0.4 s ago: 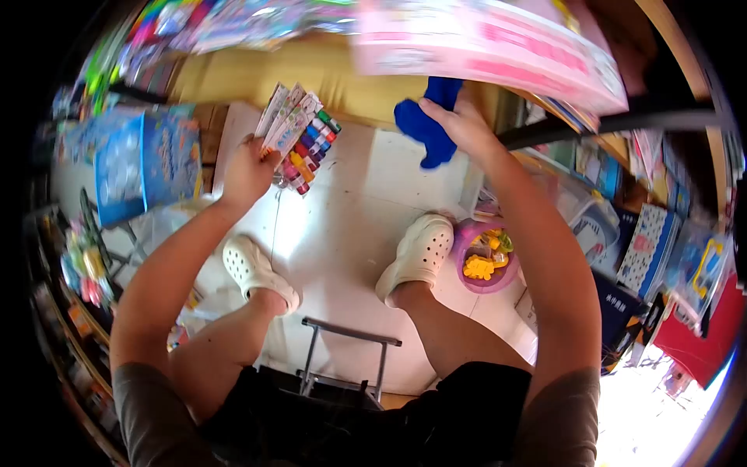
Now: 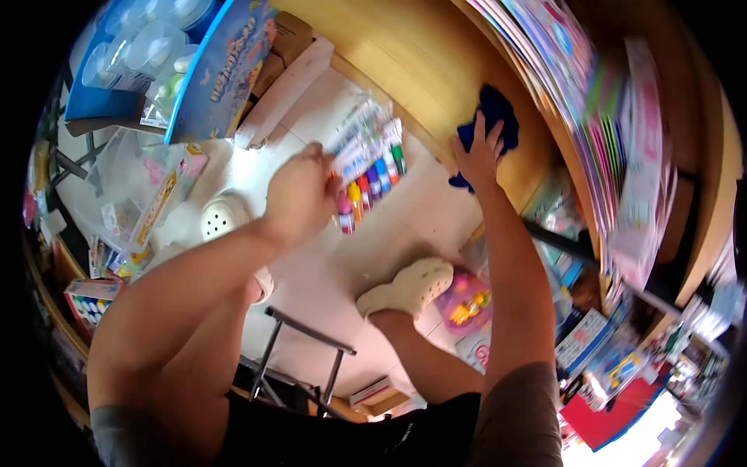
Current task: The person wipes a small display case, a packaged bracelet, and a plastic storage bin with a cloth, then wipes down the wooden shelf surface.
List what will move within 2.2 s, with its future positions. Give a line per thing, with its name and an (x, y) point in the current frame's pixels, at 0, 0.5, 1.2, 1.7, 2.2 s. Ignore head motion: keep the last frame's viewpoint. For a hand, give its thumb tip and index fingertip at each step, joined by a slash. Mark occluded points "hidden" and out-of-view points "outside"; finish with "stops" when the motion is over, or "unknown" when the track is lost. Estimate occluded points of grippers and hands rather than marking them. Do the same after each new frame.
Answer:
dark blue cloth: (490, 126) (527, 180) (483, 225) (293, 376) (337, 378)
packs of colorful paint bottles: (366, 163) (362, 141) (358, 137) (409, 147) hidden
left hand: (333, 180)/(326, 176) (324, 178)/(319, 173) (324, 173)/(314, 168) (412, 176)/(412, 158) (487, 209)/(489, 190)
right hand: (454, 139)/(479, 113) (538, 143)/(548, 146) (490, 210)/(506, 214) (287, 375)/(321, 345) (327, 388)/(366, 353)

